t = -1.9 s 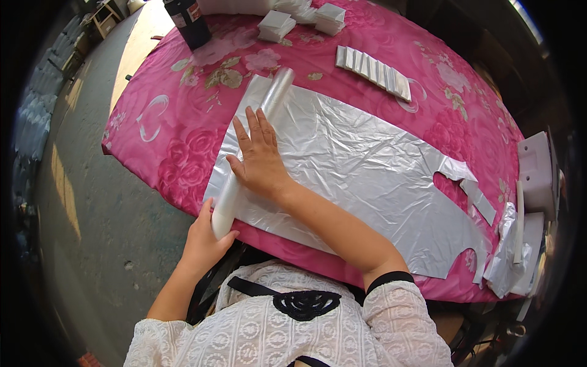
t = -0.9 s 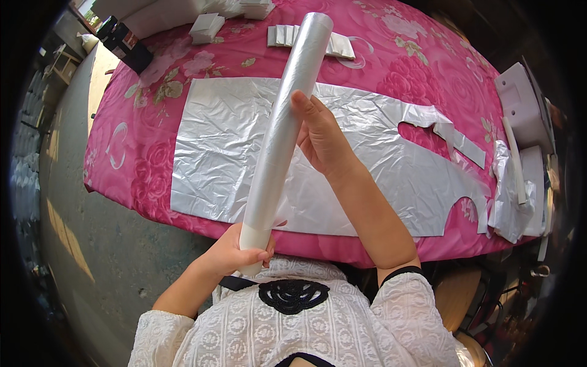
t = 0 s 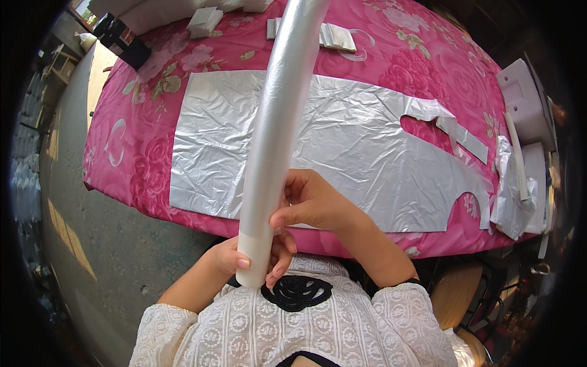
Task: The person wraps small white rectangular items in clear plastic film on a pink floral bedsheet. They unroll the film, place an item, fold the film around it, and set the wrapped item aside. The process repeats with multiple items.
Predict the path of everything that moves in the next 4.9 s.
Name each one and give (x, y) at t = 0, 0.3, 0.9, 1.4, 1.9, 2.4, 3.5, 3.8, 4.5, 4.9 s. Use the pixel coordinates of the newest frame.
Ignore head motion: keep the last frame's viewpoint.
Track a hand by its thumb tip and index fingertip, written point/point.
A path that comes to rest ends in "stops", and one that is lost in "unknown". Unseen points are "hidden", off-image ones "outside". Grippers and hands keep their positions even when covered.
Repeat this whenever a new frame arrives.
white plastic pipe: (275, 138) (291, 131) (325, 148) (294, 167) (264, 215) (260, 220) (321, 175) (321, 175) (357, 180) (339, 122)
translucent plastic apron: (278, 115) (298, 111) (341, 116) (316, 131) (280, 194) (281, 195) (336, 146) (332, 151) (330, 155) (328, 169)
left hand: (237, 263)/(295, 248) (280, 220)/(285, 205) (300, 240)/(295, 210) (265, 200)/(279, 212) (240, 252)/(256, 254) (242, 256)/(255, 255) (312, 248)/(326, 206) (318, 261)/(329, 214) (313, 257)/(331, 214) (315, 248)/(336, 230)
right hand: (266, 220)/(253, 191) (270, 205)/(272, 186) (319, 129)/(314, 121) (272, 170)/(280, 158) (364, 108)/(357, 111) (330, 136)/(332, 142) (361, 99)/(360, 100) (348, 136)/(350, 116) (380, 199)/(377, 171) (358, 131)/(351, 107)

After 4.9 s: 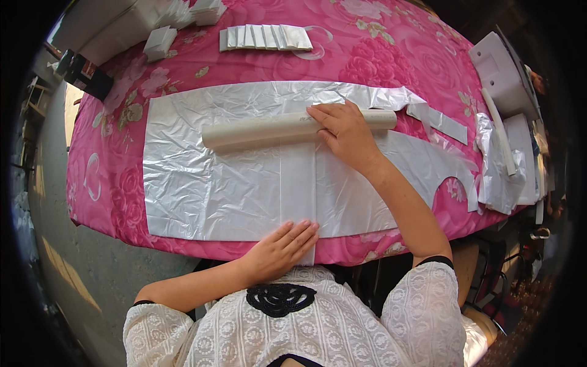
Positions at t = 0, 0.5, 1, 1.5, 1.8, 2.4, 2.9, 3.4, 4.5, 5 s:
white plastic pipe: (301, 127) (299, 114) stops
translucent plastic apron: (298, 176) (298, 178) (301, 183) (299, 158) (300, 157) (300, 161) (300, 190) (296, 194) (300, 177) (300, 178)
left hand: (296, 256)/(314, 236) (281, 270)/(298, 261) (282, 227)/(298, 203) (290, 214)/(283, 168) (311, 231)/(302, 184) (293, 210)/(295, 193) (292, 239)/(300, 226) (279, 223)/(286, 193) (319, 220)/(298, 165) (319, 225)/(298, 162)
right hand: (323, 133)/(311, 109) (317, 225)/(295, 213) (315, 214)/(305, 202) (309, 176)/(318, 188) (310, 185)/(318, 183) (320, 185)/(307, 164) (315, 214)/(304, 205) (317, 207)/(310, 201) (310, 179)/(314, 193) (322, 202)/(330, 198)

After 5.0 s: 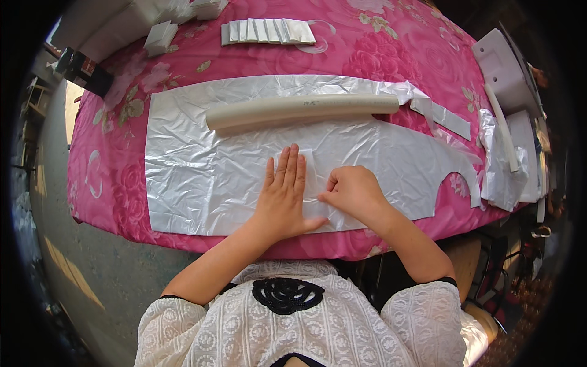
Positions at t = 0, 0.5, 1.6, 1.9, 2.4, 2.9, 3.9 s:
white plastic pipe: (303, 107) (303, 107) (303, 107) (303, 107) (330, 148) (365, 170) (379, 173)
translucent plastic apron: (304, 172) hidden (308, 33) stops
translucent plastic apron: (261, 151) (261, 151) (261, 151) (261, 151) (261, 151) (375, 161) (355, 179)
left hand: (322, 219)/(301, 157) (231, 267)/(239, 263) (229, 246)/(225, 226) (227, 244)/(224, 223) (306, 222)/(315, 174) (355, 230)/(363, 182) (316, 201)/(316, 192)
right hand: (325, 197)/(333, 193) (245, 198)/(250, 158) (314, 38)/(318, 38) (315, 61)/(318, 51) (343, 212)/(359, 183) (445, 167)/(449, 153) (326, 253)/(321, 221)

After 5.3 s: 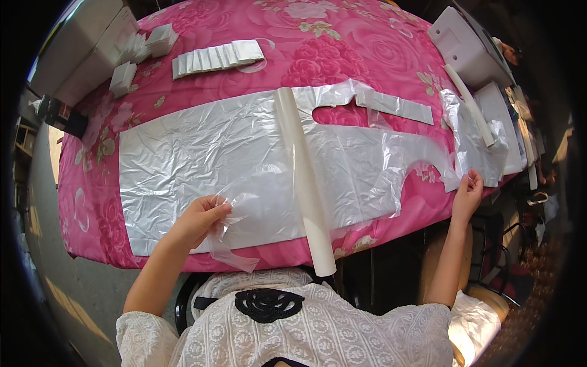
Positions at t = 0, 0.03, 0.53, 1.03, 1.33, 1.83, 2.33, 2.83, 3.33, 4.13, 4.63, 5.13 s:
translucent plastic apron: (284, 179) (283, 179) (244, 176) (248, 171) (250, 170) (250, 160) (258, 156) (239, 152) (213, 161) (201, 176) (212, 177) (218, 174)
left hand: (229, 205)/(228, 209) (227, 205)/(226, 210) (143, 201)/(140, 198) (293, 202)/(292, 167) (296, 204)/(291, 168) (294, 203)/(290, 169) (297, 206)/(292, 170) (303, 200)/(293, 167) (293, 205)/(284, 168) (178, 219)/(165, 193) (177, 215)/(163, 191) (174, 206)/(162, 189)
right hand: (457, 175)/(458, 173) (455, 177)/(456, 175) (314, 265)/(333, 260) (316, 267)/(331, 264) (322, 243)/(332, 242) (317, 86)/(310, 88) (458, 76)/(446, 65) (137, 166)/(135, 150) (122, 229)/(107, 177) (204, 177)/(199, 170) (219, 190)/(217, 179) (392, 102)/(389, 99)

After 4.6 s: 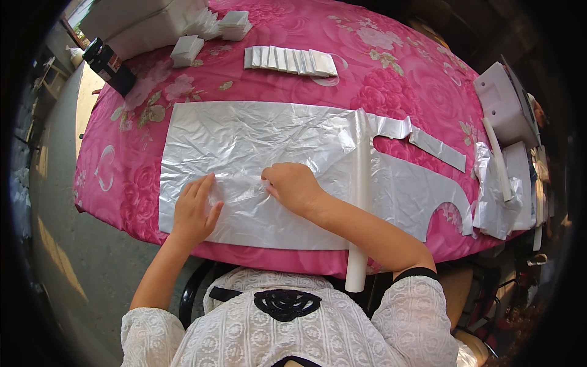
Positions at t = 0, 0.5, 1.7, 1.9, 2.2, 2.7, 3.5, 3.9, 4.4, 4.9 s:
white plastic pipe: (361, 195) (361, 195) (244, 189) (205, 190) (181, 180) (203, 159) (241, 158) (276, 151) (278, 166) (255, 219)
translucent plastic apron: (260, 174) (275, 173) (246, 170) (207, 170) (185, 159) (203, 137) (242, 141) (281, 138) (283, 147) (271, 197)
left hand: (220, 203)/(211, 175) (219, 193)/(211, 173) (174, 194)/(198, 191) (172, 238)/(177, 224) (200, 255)/(172, 229) (214, 261)/(231, 229) (245, 260)/(258, 241) (213, 257)/(263, 247) (256, 219)/(268, 224) (237, 270)/(235, 266)
right hand: (269, 188)/(270, 178) (441, 147)/(439, 143) (223, 235)/(212, 219) (207, 203)/(198, 181) (164, 195)/(159, 162) (187, 154)/(185, 155) (247, 234)/(235, 207) (254, 264)/(246, 241) (256, 250)/(269, 233) (229, 262)/(234, 243)

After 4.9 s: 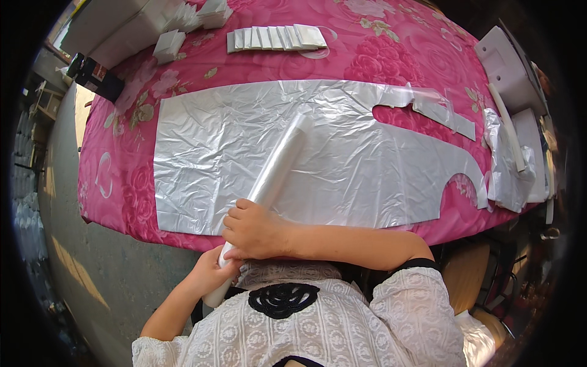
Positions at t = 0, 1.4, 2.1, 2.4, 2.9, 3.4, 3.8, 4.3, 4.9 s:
white plastic pipe: (255, 206) (282, 246) (302, 183) (336, 164) (312, 178) (292, 100) stops
translucent plastic apron: (269, 182) (322, 161) (307, 156) (304, 175) (303, 157) (300, 169) (302, 172) (303, 177) (304, 152)
left hand: (240, 263)/(239, 258) (221, 269)/(227, 245) (303, 265)/(314, 220) (303, 264)/(316, 221) (311, 265)/(322, 228) (293, 262)/(311, 242) (282, 259)/(294, 250) (284, 220)/(297, 189) (310, 222)/(302, 177)
right hand: (230, 255)/(233, 234) (366, 94)/(366, 96) (324, 120)/(323, 106) (366, 181)/(361, 153) (343, 185)/(326, 163) (316, 119)/(303, 96) (321, 218)/(298, 207) (321, 204)/(311, 192) (314, 172)/(319, 174)

